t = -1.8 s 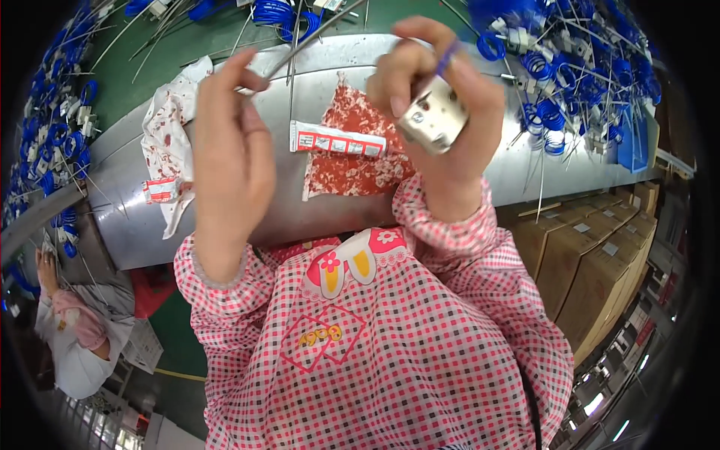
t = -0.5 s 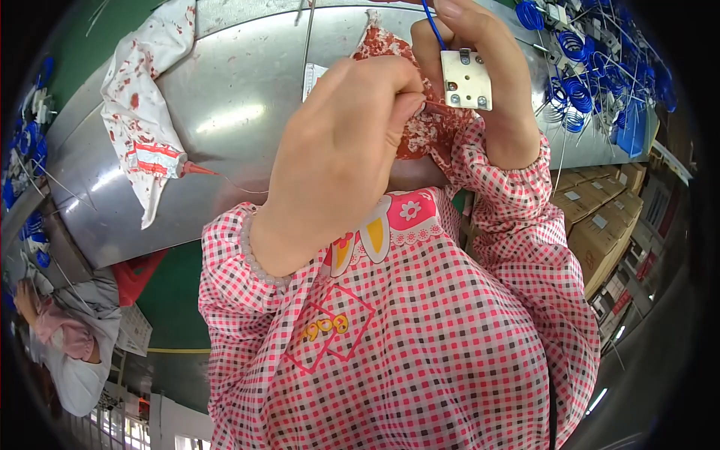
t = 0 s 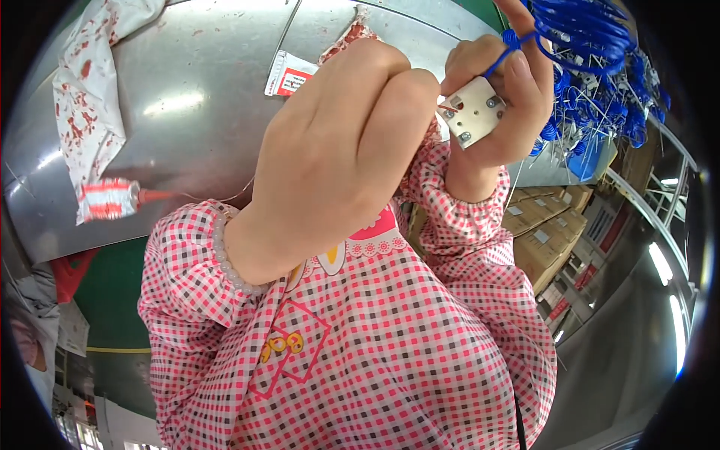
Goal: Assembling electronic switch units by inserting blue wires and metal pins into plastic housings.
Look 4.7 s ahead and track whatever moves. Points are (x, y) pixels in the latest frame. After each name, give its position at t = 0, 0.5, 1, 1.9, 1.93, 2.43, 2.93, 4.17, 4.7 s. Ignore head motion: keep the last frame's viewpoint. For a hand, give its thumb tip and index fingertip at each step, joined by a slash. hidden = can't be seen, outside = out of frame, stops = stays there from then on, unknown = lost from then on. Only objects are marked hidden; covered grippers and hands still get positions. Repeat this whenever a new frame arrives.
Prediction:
white switch unit with blue coil and metal probe: (472, 111) (474, 113) (477, 103) (480, 106) (480, 106) (482, 104) (484, 105) (487, 112) (490, 118)
thin bent wire with red-stained ends: (231, 196) (233, 64) (232, 52) (207, 39) (206, 39) (207, 40) (204, 39) (240, 36) (246, 33)
small squeezed red-and-white glue tube: (110, 200) (158, 223) (163, 182) (164, 187) (164, 187) (169, 183) (172, 178) (165, 167) (168, 165)
left hand: (407, 101)/(423, 83) (407, 103)/(422, 85) (417, 99)/(435, 73) (399, 105)/(427, 86) (399, 105)/(428, 87) (415, 116)/(435, 88) (418, 116)/(434, 87) (415, 110)/(435, 92) (416, 113)/(436, 93)
right hand: (561, 103)/(554, 10) (550, 93)/(537, 8) (544, 81)/(526, 5) (527, 71)/(508, 17) (528, 72)/(509, 17) (520, 68)/(531, 31) (536, 72)/(533, 25) (527, 76)/(515, 23) (529, 75)/(511, 23)

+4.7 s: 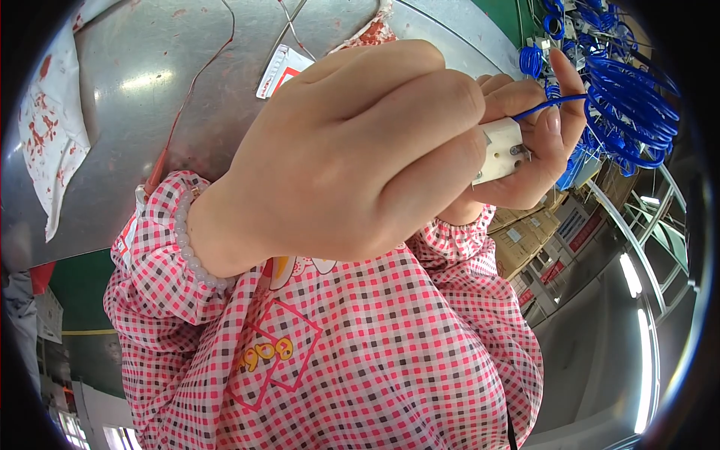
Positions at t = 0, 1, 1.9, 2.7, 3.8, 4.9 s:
white switch unit with blue coil and metal probe: (499, 150) (497, 148) (468, 140) (422, 103) (502, 184) (513, 176)
thin bent wire with red-stained ends: (231, 17) (205, 23) outside outside (226, 12) outside
small squeezed red-and-white glue tube: (130, 227) (135, 210) (136, 195) (122, 193) (174, 241) (151, 224)
left hand: (424, 137)/(456, 127) (404, 140)/(456, 135) (377, 35)/(393, 25) (372, 28)/(384, 19) (423, 170)/(492, 194) (444, 177)/(515, 166)
right hand: (555, 119)/(546, 53) (565, 126)/(555, 58) (506, 97)/(494, 78) (433, 54)/(409, 38) (573, 160)/(566, 121) (575, 156)/(574, 126)

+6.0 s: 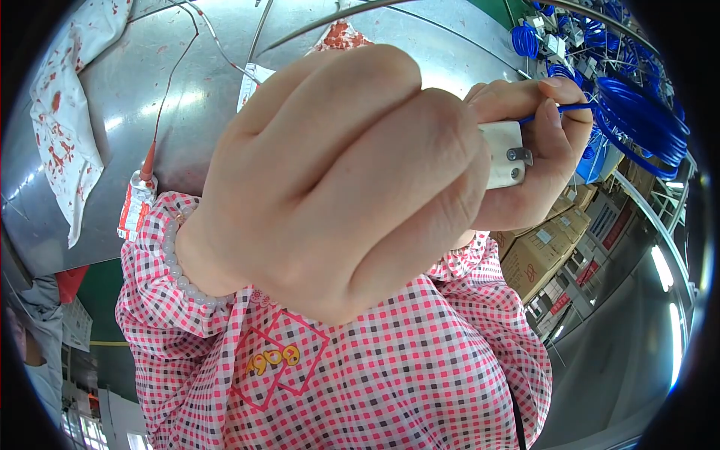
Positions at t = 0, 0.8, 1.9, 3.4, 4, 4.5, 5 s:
white switch unit with blue coil and metal probe: (502, 154) (496, 158) (492, 153) (477, 109) (517, 174) (510, 166) (516, 126)
thin bent wire with red-stained ends: (193, 22) (193, 33) (189, 40) hidden hidden hidden hidden
small squeezed red-and-white glue tube: (137, 205) (140, 213) (137, 213) (84, 270) (83, 237) (91, 193) hidden
left hand: (423, 142)/(483, 131) (426, 152)/(457, 136) (436, 156)/(466, 139) (339, 54)/(353, 29) (403, 190)/(480, 210) (412, 206)/(475, 208) (404, 147)/(465, 152)
right hand: (563, 111)/(554, 83) (562, 117)/(546, 81) (553, 111)/(536, 78) (497, 65)/(488, 58) (552, 53)/(489, 8) (545, 56)/outside (545, 23)/(445, 2)

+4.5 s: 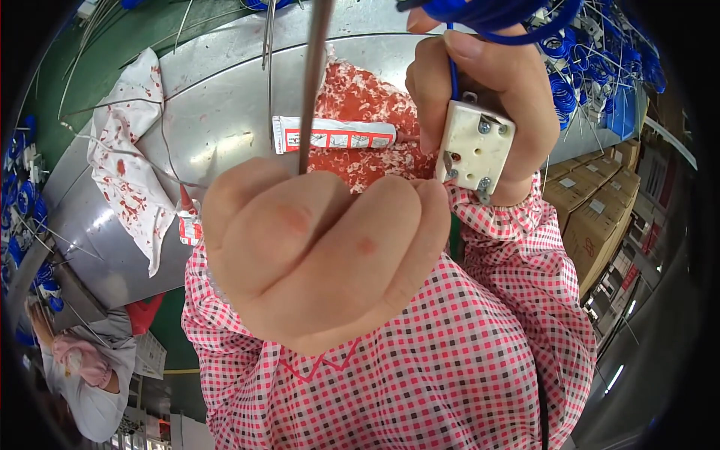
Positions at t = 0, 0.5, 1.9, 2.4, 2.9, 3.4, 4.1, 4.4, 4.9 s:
white switch unit with blue coil and metal probe: (476, 150) (480, 112) (365, 182) (420, 227) (488, 153) (494, 113) (531, 126) (515, 125) (531, 121)
thin bent wire with red-stained ends: (158, 107) (138, 99) (379, 73) (209, 277) (411, 361) (338, 209) (303, 134) (408, 28) (363, 105)
small squeezed red-and-white glue tube: (189, 224) hidden hidden hidden hidden (272, 218) (279, 229) (283, 234) (290, 244)
left hand: (393, 201)/(433, 192) (370, 164)/(388, 160) (370, 92)/(363, 72) (382, 348)/(384, 346) outside (431, 269)/(444, 271) (391, 80)/outside (425, 61)/outside (446, 87)/(482, 28)
right hand: (469, 45)/(418, 3) (463, 11)/(390, 29) (355, 218)/(313, 200) (436, 276)/(372, 212) (483, 200)/(447, 133) (500, 134)/(444, 86) (564, 120)/(508, 123) (548, 112)/(502, 137) (564, 112)/(515, 136)

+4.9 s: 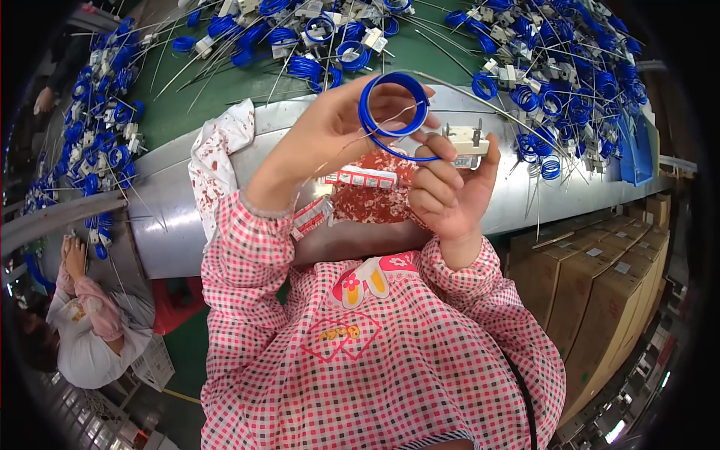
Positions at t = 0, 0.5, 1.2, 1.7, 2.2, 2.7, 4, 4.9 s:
white switch unit with blue coil and metal probe: (466, 146) (464, 154) (440, 178) (441, 178) (449, 192) (482, 159) (392, 213) (395, 197)
thin bent wire with red-stained ends: (354, 141) (288, 106) (255, 57) (277, 97) (299, 139) (261, 206) (283, 141) (303, 199)
small squeezed red-and-white glue tube: (312, 217) (309, 221) (309, 219) (309, 219) (309, 219) (322, 215) (163, 180) (163, 180)
left hand: (395, 129)/(414, 95) (382, 135)/(391, 119) (251, 75)/(259, 53) (295, 140)/(306, 115) (262, 122)/(276, 89) (322, 221)/(309, 207) (337, 206)/(329, 169) (345, 238)/(316, 193)
right hand: (493, 134)/(454, 157) (497, 145)/(451, 173) (468, 153)/(436, 197) (466, 158)/(448, 206) (469, 191)/(463, 222) (498, 142)/(478, 173) (362, 231)/(379, 181) (370, 206)/(380, 174)

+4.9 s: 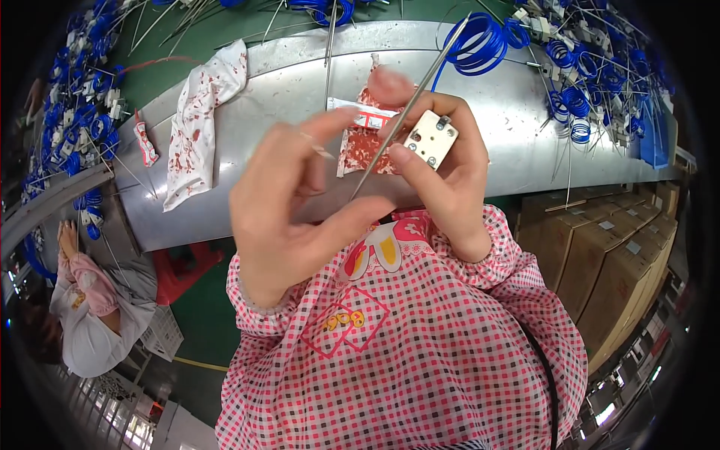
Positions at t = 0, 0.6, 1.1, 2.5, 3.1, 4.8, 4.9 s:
white switch unit with blue coil and metal probe: (430, 141) (442, 123) (401, 178) (417, 218) (413, 210) (408, 199) (408, 199)
thin bent wire with red-stained ends: (309, 141) (296, 180) (186, 104) (368, 221) hidden (209, 299) (209, 299)
left hand: (369, 192)/(328, 131) (309, 149)/(320, 144) (140, 186)/(190, 206) (345, 251)/(332, 241) (373, 301)/(370, 290) (389, 254)/(382, 238) (389, 254)/(381, 237)
right hand: (397, 151)/(410, 111) (450, 134)/(438, 94) (378, 209)/(374, 173) (375, 271)/(385, 194) (375, 247)/(386, 169) (371, 248)/(385, 153) (371, 249)/(386, 154)

